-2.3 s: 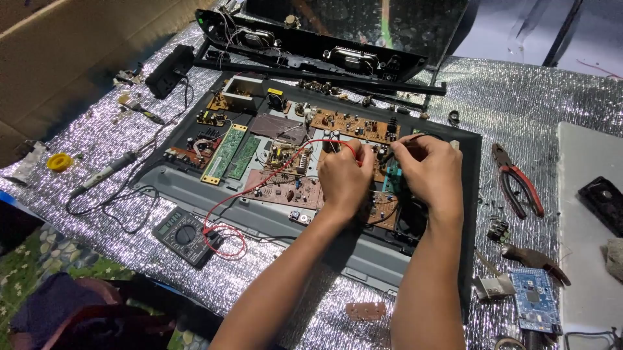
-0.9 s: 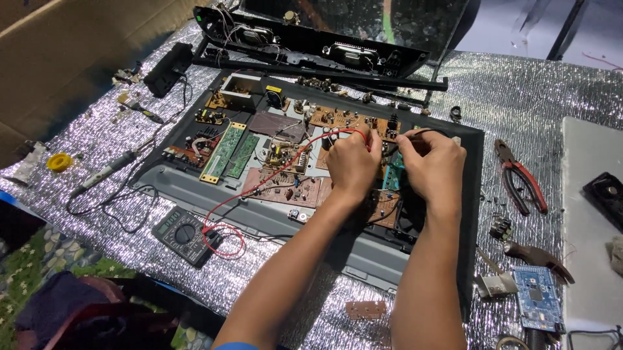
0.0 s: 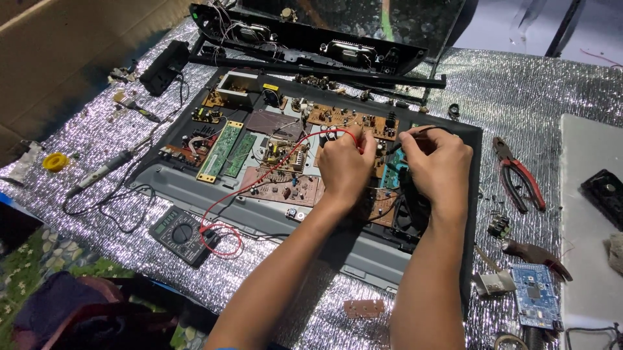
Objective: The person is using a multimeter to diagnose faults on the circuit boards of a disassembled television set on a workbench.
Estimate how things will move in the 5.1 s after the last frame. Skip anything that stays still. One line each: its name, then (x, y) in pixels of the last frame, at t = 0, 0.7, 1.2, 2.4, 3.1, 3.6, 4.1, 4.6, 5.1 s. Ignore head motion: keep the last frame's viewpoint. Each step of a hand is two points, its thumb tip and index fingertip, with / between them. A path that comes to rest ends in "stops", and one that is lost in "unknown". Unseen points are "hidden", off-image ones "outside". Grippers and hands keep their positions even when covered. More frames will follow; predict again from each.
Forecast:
red multimeter probe: (357, 142) (347, 142) (337, 127) (355, 125) (346, 113) (325, 99) (325, 92) (344, 98) (364, 93)
black multimeter probe: (399, 144) (398, 144) (393, 135) (383, 134) (385, 128) (393, 112) (393, 106) (392, 103) (384, 106)
left hand: (371, 136)/(364, 151) (359, 137)/(360, 155) (349, 120)/(348, 137) (360, 123)/(357, 130) (353, 109)/(348, 120) (337, 97)/(333, 110) (336, 92)/(333, 106) (351, 98)/(350, 109) (372, 95)/(367, 104)
right hand: (406, 134)/(406, 136) (405, 134)/(407, 134) (398, 130)/(398, 133) (381, 132)/(383, 133) (388, 119)/(388, 120) (404, 109)/(403, 107) (402, 99)/(403, 102) (393, 98)/(394, 106) (386, 98)/(389, 103)

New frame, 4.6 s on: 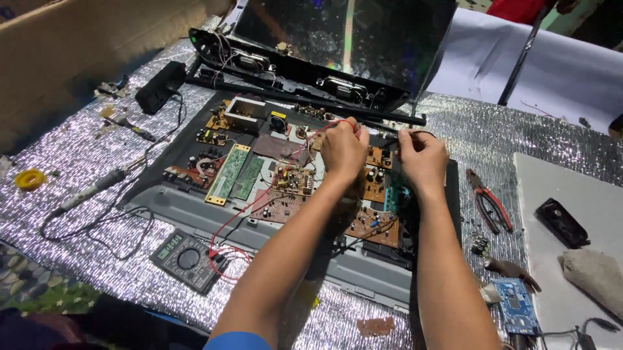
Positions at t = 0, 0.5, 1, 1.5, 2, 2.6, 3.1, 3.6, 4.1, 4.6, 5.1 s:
red multimeter probe: (354, 129) (373, 127) (382, 130) (381, 129) (371, 134) stops
left hand: (361, 130)/(359, 139) (380, 129)/(375, 137) (395, 130)/(386, 143) (388, 128)/(382, 139) (378, 135)/(373, 142) (380, 137)/(377, 145) (381, 138)/(377, 145) (381, 138)/(377, 146) (380, 139)/(378, 145) (381, 138)/(378, 145) (378, 135)/(376, 141)
right hand: (401, 133)/(399, 139) (395, 133)/(395, 137) (409, 131)/(408, 135) (411, 130)/(409, 134) (393, 133)/(392, 137) stops

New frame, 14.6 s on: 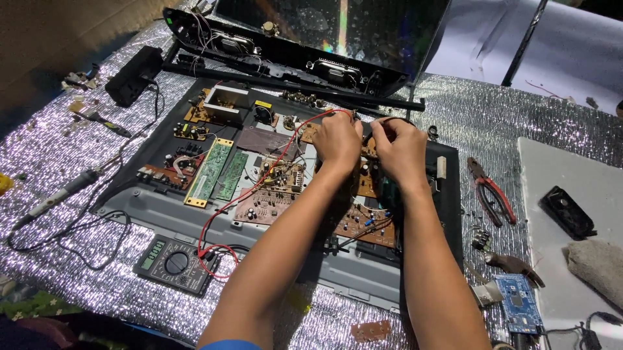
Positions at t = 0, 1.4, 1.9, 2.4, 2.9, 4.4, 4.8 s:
red multimeter probe: (352, 119) (354, 121) (350, 116) (348, 116) (345, 107) (351, 113) (348, 113)
left hand: (357, 126)/(352, 130) (359, 126)/(355, 132) (355, 123)/(350, 128) (353, 123)/(348, 126) (350, 112)/(345, 116) (354, 121)/(352, 122) (352, 121)/(349, 123)

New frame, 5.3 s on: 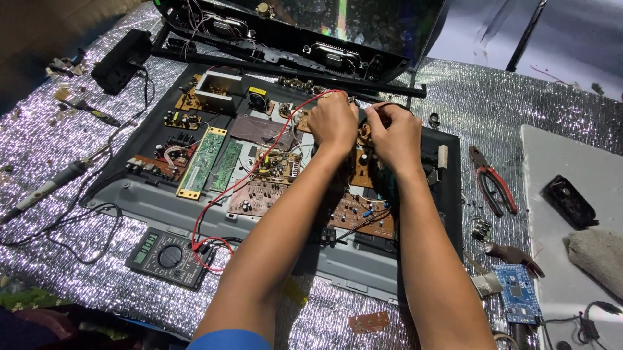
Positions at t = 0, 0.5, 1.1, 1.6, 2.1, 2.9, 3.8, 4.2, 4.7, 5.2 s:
red multimeter probe: (348, 100) (346, 96) (346, 99) (341, 95) (341, 99) (345, 98) (337, 95) stops
black multimeter probe: (369, 114) (368, 113) (367, 113) (366, 113) (363, 113) (363, 115) (358, 114) (357, 117) (353, 117) (351, 118)
left hand: (352, 108)/(349, 110) (349, 105)/(347, 106) (349, 107)/(346, 108) (342, 104)/(341, 105) (343, 107)/(342, 108) (346, 107)/(346, 107) (341, 104)/(338, 105) (337, 107)/(335, 108) stops
right hand: (370, 107)/(368, 114) (368, 107)/(368, 111) (366, 108)/(365, 114) (367, 106)/(366, 110) (361, 108)/(360, 113) (361, 109)/(361, 112) (360, 107)/(357, 114) (358, 111)/(357, 115) (353, 113)/(352, 118) (352, 113)/(351, 117)

